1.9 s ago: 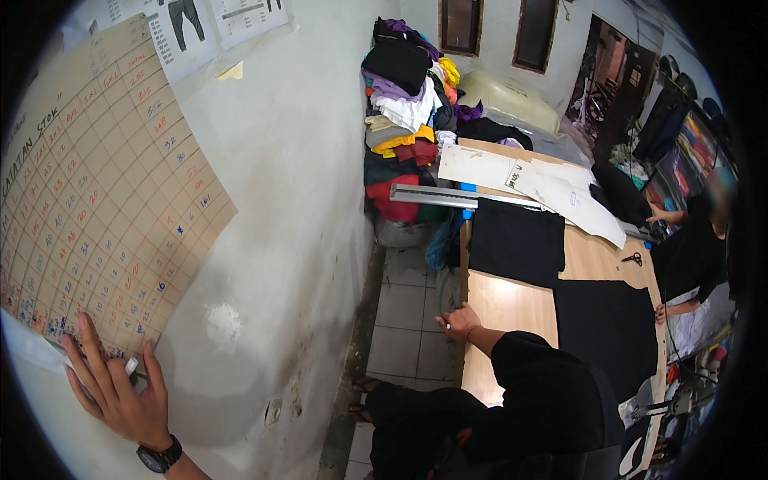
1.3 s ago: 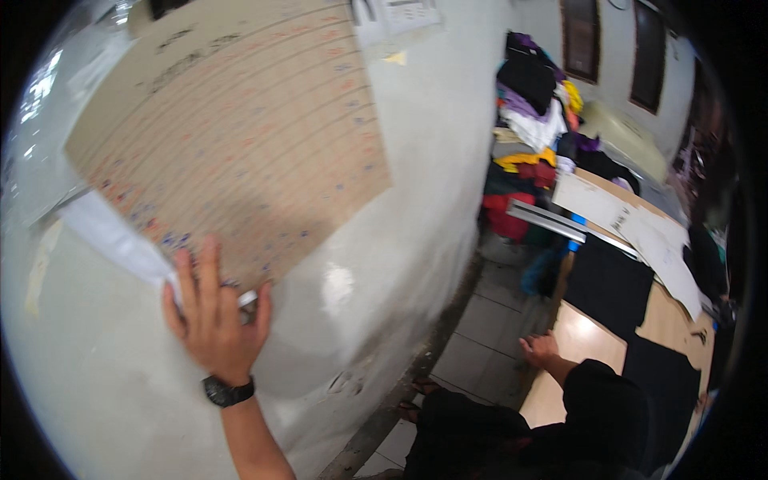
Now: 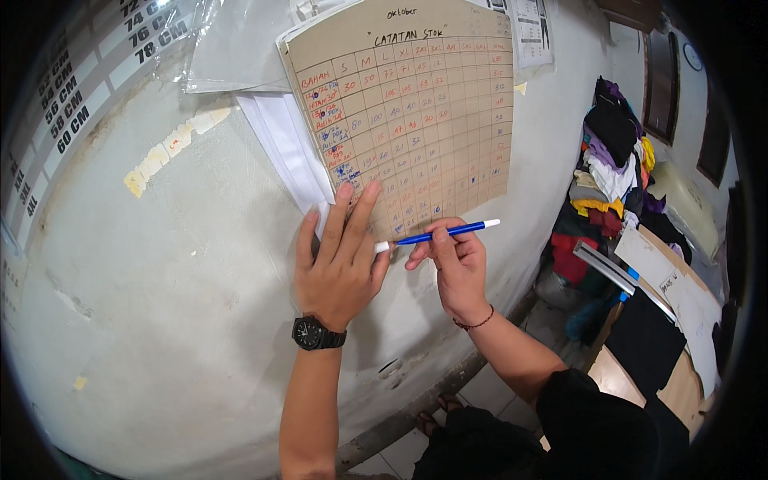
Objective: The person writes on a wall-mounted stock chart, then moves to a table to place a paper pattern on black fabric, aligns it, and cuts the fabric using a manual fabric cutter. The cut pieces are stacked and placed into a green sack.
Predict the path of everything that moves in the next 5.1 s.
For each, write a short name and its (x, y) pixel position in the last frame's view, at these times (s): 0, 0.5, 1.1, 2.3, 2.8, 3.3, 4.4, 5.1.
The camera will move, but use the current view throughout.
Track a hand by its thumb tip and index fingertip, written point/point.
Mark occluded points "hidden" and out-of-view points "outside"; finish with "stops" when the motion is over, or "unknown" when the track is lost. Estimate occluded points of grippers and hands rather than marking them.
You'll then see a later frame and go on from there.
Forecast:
blue pen with white end: (446, 233) (415, 249) (415, 284) (464, 279) (452, 264) (440, 259) stops
small white pen cap: (382, 247) hidden hidden (380, 263) (372, 275) (365, 277) stops
left hand: (381, 244)/(361, 250) (368, 238)/(362, 246) (377, 232)/(368, 238) (383, 235)/(364, 246) (385, 236)/(357, 259) (381, 235)/(354, 262) stops
right hand: (439, 229)/(424, 227) (376, 259)/(374, 250) (371, 282)/(379, 263) (437, 273)/(440, 256) (422, 250)/(440, 245) (410, 245)/(427, 243) stops

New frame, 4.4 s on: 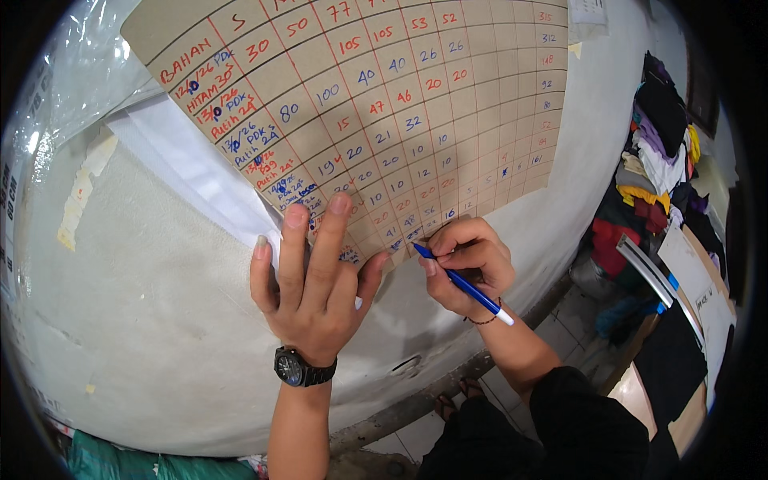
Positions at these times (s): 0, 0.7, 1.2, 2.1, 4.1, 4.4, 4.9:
blue pen with white end: (463, 283) (463, 281) (466, 277) (468, 277) (469, 283) (464, 277) (495, 308)
right hand: (424, 258)/(448, 260) (422, 255)/(448, 258) (426, 248)/(451, 253) (428, 252)/(452, 254) (427, 258)/(451, 260) (422, 254)/(445, 256) (452, 283)/(475, 284)

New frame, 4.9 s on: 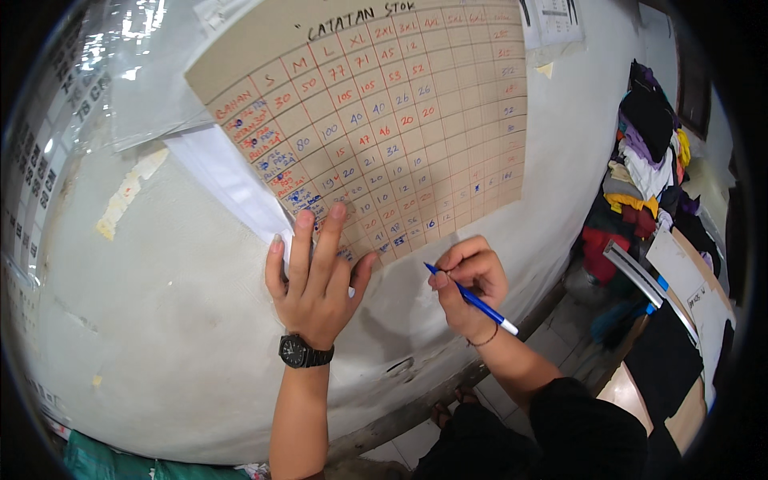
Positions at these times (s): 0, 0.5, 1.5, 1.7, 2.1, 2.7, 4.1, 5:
blue pen with white end: (472, 299) (515, 366) (416, 300) (413, 299) (412, 299) (413, 300) (417, 298) (421, 297)
small white pen cap: (352, 292) (353, 297) (341, 317) (339, 321) (338, 324) (335, 324) stops
left hand: (367, 250)/(339, 273) (380, 270)/(345, 289) (356, 281)/(336, 273) (356, 282)/(326, 298) (355, 280)/(327, 301) (354, 282)/(328, 295) (358, 283)/(323, 307) (357, 283)/(321, 309)
right hand: (434, 279)/(454, 279) (490, 360)/(494, 353) (372, 285)/(387, 281) (371, 284)/(387, 280) (368, 283)/(384, 280) (368, 282)/(386, 282) (373, 278)/(394, 278) (376, 276)/(397, 277)

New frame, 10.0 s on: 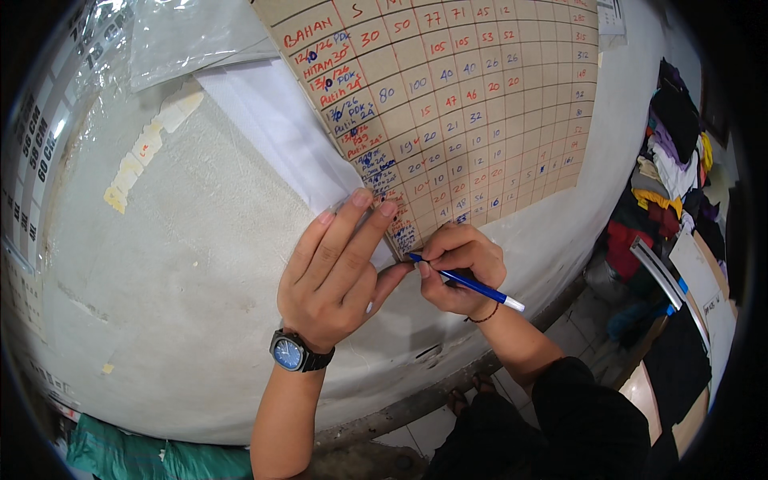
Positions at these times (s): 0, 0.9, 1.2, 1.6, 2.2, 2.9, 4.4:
right hand: (418, 265)/(437, 262) (423, 263)/(447, 263) (421, 263)/(443, 264) (424, 261)/(447, 263) (423, 265)/(447, 265) (425, 264)/(449, 263) (430, 262)/(455, 263)

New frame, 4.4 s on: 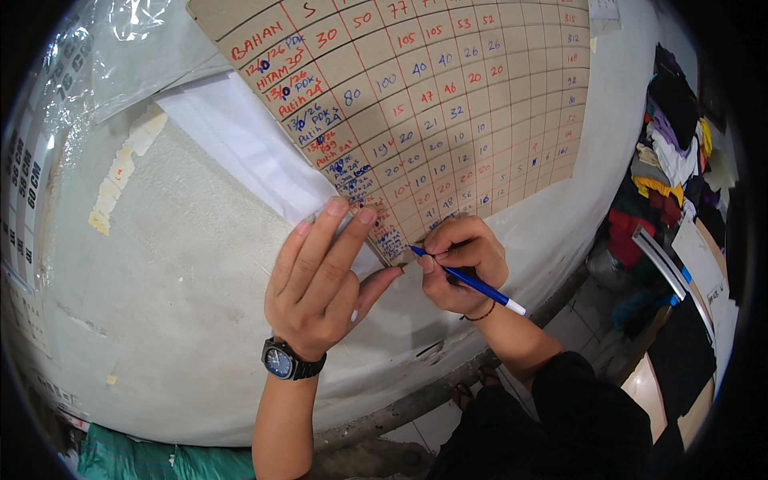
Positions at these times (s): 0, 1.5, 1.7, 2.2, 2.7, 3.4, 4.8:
blue pen with white end: (468, 281) (533, 346) (514, 374) (484, 396) (467, 413) (484, 406) (492, 380)
small white pen cap: (354, 316) (354, 295) (360, 305) (445, 420) hidden hidden (480, 408)
left hand: (388, 265)/(350, 287) (391, 261)/(342, 282) (388, 268)/(349, 292) (466, 410)/(451, 421) (460, 419)/(459, 415) (474, 416)/(476, 405) (484, 416)/(479, 410)
right hand: (418, 259)/(442, 259) (509, 348)/(513, 344) (491, 374)/(492, 366) (463, 414)/(466, 409) (449, 431)/(453, 423) (470, 422)/(472, 414) (478, 409)/(485, 401)

